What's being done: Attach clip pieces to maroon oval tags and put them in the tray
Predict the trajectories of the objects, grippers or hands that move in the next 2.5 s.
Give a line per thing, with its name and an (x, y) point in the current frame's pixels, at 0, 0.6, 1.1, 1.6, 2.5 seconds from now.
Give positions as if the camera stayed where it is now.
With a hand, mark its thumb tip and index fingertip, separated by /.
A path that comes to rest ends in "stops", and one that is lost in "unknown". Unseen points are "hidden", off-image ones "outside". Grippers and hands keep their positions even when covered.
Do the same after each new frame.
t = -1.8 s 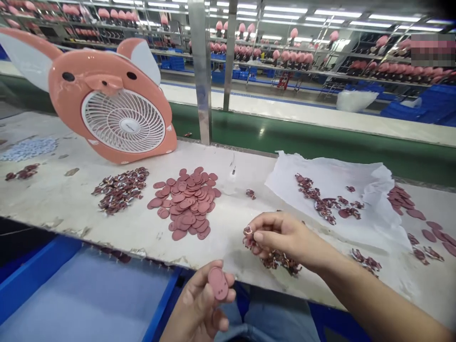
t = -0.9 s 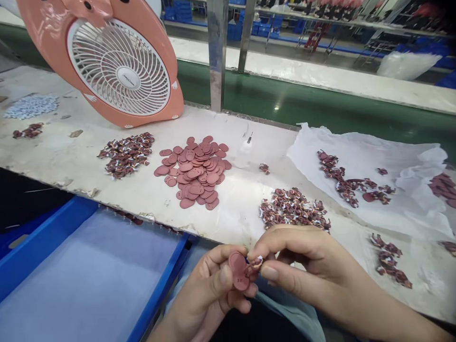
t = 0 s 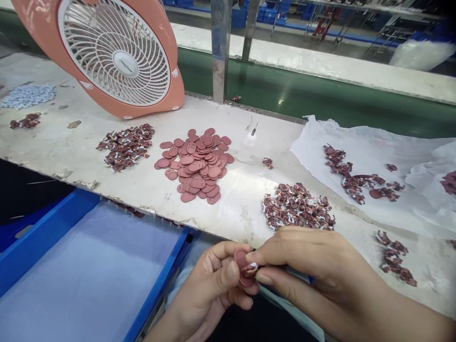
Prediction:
maroon oval tag: (244, 267) (240, 264) (236, 264) (229, 265) (218, 258)
brown and white clip piece: (250, 269) (242, 269) (237, 269) (229, 272) (222, 264)
left hand: (236, 264)/(247, 256) (236, 265)/(243, 255) (233, 264)/(241, 255) (226, 264)/(234, 256) (216, 259)/(225, 245)
right hand: (260, 276)/(244, 282) (251, 274)/(243, 283) (246, 274)/(246, 293) (237, 278)/(229, 287) (230, 278)/(210, 265)

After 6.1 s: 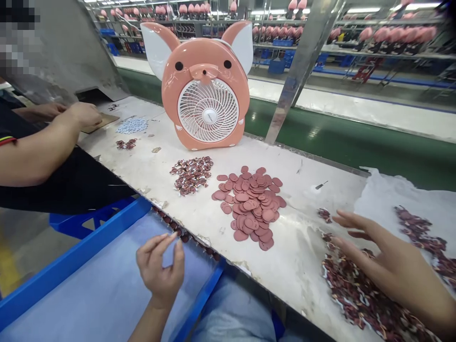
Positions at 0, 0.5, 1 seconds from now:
small white glue bottle: (311, 191) (315, 193) (352, 307)
maroon oval tag: hidden (247, 269) (301, 316)
left hand: (181, 241)/(176, 232) (234, 270)/(246, 271) (297, 324)/(291, 307)
right hand: (334, 239)/(334, 215) (298, 197)/(300, 192) (309, 325)/(315, 296)

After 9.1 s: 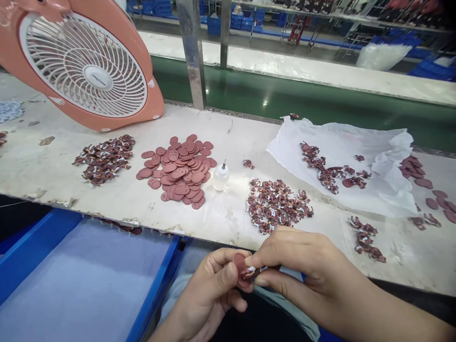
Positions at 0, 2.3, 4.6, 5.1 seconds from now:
maroon oval tag: (242, 269) (223, 272) (128, 251) hidden
brown and white clip piece: (250, 273) (233, 294) (133, 244) hidden
left hand: (237, 263)/(246, 266) (222, 281)/(232, 264) (134, 243)/(133, 245) (141, 239)/(137, 241)
right hand: (259, 277)/(249, 278) (244, 290)/(224, 288) unknown

